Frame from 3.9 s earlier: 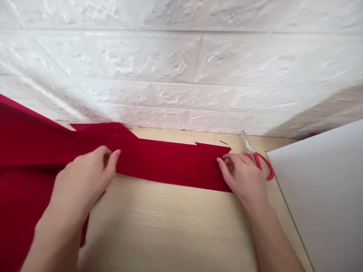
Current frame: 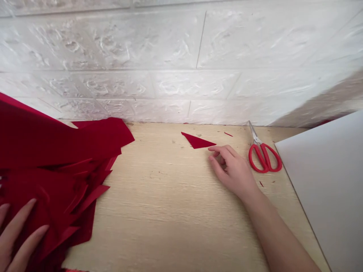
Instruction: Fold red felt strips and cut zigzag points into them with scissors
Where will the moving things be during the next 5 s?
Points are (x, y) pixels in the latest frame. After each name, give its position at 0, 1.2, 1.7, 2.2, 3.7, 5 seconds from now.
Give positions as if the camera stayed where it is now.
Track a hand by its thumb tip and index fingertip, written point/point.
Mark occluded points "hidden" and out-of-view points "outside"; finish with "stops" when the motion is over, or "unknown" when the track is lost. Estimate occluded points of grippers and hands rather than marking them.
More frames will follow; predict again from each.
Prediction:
small triangular red felt scrap: (197, 141) outside hidden hidden hidden hidden
long red felt strip with straight ends: (40, 138) (40, 138) (40, 138) (40, 138) (40, 138) (39, 113)
right hand: (211, 156)/(208, 151) outside unknown

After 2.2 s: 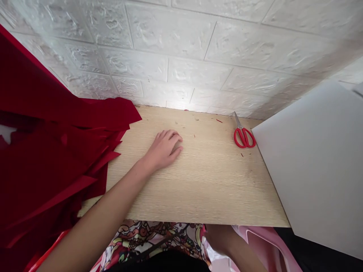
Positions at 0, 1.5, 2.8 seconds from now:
long red felt strip with straight ends: (40, 91) (40, 91) (85, 71)
left hand: (180, 148)/(181, 143) (171, 131)/(166, 121) (181, 135)/(179, 138)
right hand: (205, 231)/(204, 235) (190, 133)/(190, 125) (188, 123)/(183, 110)

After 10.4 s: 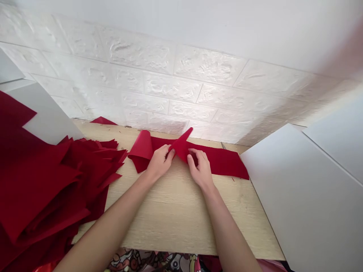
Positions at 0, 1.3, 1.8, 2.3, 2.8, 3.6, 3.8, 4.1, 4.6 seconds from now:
long red felt strip with straight ends: (181, 147) (233, 109) (170, 150) (173, 147) (164, 147) (164, 141) (163, 151) (163, 153) (170, 154)
left hand: (174, 150)/(178, 152) (177, 149)/(182, 144) (162, 142)/(161, 140) (154, 137)/(156, 140) (139, 136)/(133, 135) (140, 134)/(134, 129) (145, 141)/(141, 138) (138, 142)/(130, 157) (147, 140)/(150, 135)
right hand: (189, 156)/(187, 152) (193, 109)/(192, 109) (203, 143)/(198, 136) (183, 151)/(186, 149) (200, 160)/(203, 166) (232, 166)/(224, 162) (216, 174)/(208, 168) (216, 169)/(208, 166) (201, 160)/(205, 162)

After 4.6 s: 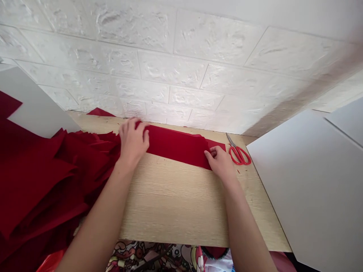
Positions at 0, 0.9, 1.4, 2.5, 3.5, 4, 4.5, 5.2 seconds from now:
long red felt strip with straight ends: (171, 146) (167, 143) (170, 146) (167, 144) (165, 144) (166, 144) (159, 142) (166, 142)
left hand: (146, 132)/(149, 126) (124, 127)/(116, 115) (135, 134)/(129, 124) (182, 158)/(186, 152) (184, 160)/(185, 151) stops
right hand: (205, 151)/(208, 153) (211, 149)/(217, 148) (214, 153)/(218, 148) (212, 154)/(217, 151) (212, 154)/(216, 152) (212, 154)/(215, 152) (198, 145)/(199, 139) (198, 147)/(200, 140)

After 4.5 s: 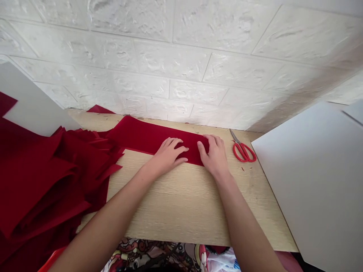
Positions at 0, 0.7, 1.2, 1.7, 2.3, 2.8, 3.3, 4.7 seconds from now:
left hand: (186, 158)/(187, 150) (185, 160)/(187, 152) (186, 160)/(187, 162) (187, 161)/(186, 163) (187, 160)/(186, 164) (188, 164)/(185, 165) (184, 160)/(185, 162) (184, 138)/(180, 131)
right hand: (201, 142)/(202, 136) (201, 144)/(203, 137) (199, 145)/(202, 137) (252, 135)/(227, 135) (245, 132)/(226, 136) (212, 140)/(212, 137) (191, 149)/(185, 142) (193, 147)/(199, 136)

